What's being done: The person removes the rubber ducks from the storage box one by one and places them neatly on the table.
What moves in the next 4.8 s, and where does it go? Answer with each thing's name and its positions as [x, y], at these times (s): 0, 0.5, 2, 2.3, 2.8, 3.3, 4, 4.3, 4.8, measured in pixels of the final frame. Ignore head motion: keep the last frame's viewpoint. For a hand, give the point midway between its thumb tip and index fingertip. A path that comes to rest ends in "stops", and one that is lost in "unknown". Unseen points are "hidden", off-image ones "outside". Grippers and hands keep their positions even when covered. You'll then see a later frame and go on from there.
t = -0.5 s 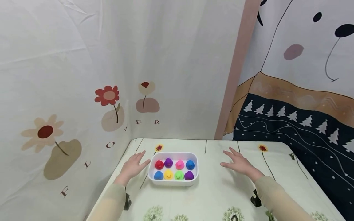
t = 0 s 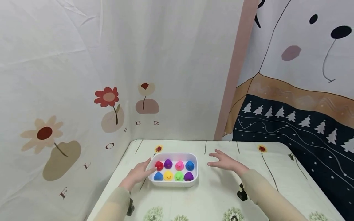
left hand: [149, 164] [151, 167] [152, 170] stops
right hand: [204, 160] [191, 160] [180, 168] [181, 173] [183, 177] stops

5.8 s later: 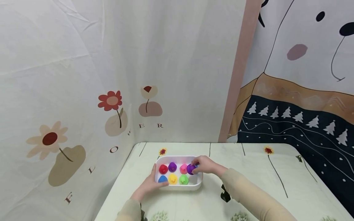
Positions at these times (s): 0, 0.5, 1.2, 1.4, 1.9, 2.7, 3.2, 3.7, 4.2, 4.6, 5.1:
purple rubber duck: [191, 169] [193, 166] [200, 161] [203, 160] [210, 163] [214, 165] stops
right hand: [187, 170] [188, 168] [195, 162] [198, 161] [205, 164] [208, 166] [209, 168] [209, 169] [208, 167] [207, 163] [199, 158]

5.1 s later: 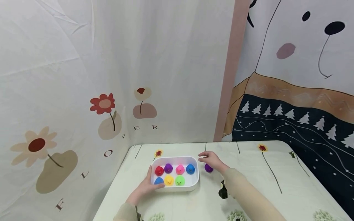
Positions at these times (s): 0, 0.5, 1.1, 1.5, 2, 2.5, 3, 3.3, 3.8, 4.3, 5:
blue rubber duck: [190, 169] [190, 169] [190, 169] [190, 169] [190, 168] [190, 168] [190, 166] [190, 164] [192, 163] [193, 164] [197, 163]
right hand: [194, 158] [184, 163] [182, 167] [183, 169] [184, 170] [184, 170] [184, 167] [184, 165] [185, 164] [186, 165] [191, 164]

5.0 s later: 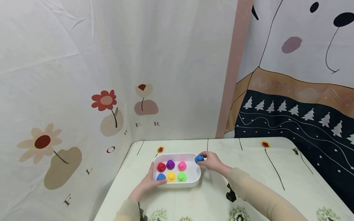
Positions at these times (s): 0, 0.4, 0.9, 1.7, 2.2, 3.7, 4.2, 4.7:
blue rubber duck: [199, 160] [202, 159] [206, 157] [216, 156] [221, 157] [224, 163] stops
right hand: [193, 161] [196, 160] [200, 158] [210, 156] [215, 158] [218, 164] [217, 162] [205, 155]

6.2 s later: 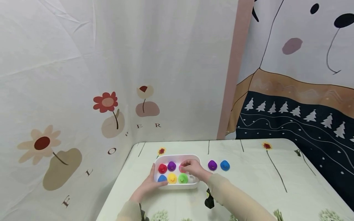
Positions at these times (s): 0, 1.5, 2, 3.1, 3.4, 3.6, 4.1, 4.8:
green rubber duck: [183, 179] [183, 178] [182, 178] [183, 173] [185, 170] [186, 169] [191, 164] [205, 160]
right hand: [176, 168] [176, 179] [176, 180] [176, 173] [179, 170] [180, 169] [185, 163] [199, 158]

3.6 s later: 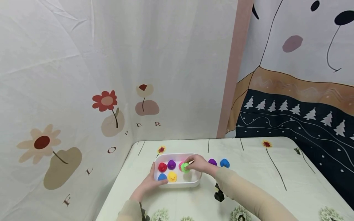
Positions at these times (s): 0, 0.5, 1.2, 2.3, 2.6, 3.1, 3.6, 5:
green rubber duck: [186, 168] [190, 163] [204, 158] [223, 156] [228, 157] [234, 159] [237, 162] [238, 164]
right hand: [179, 168] [185, 162] [199, 157] [218, 155] [223, 155] [229, 158] [232, 160] [232, 161]

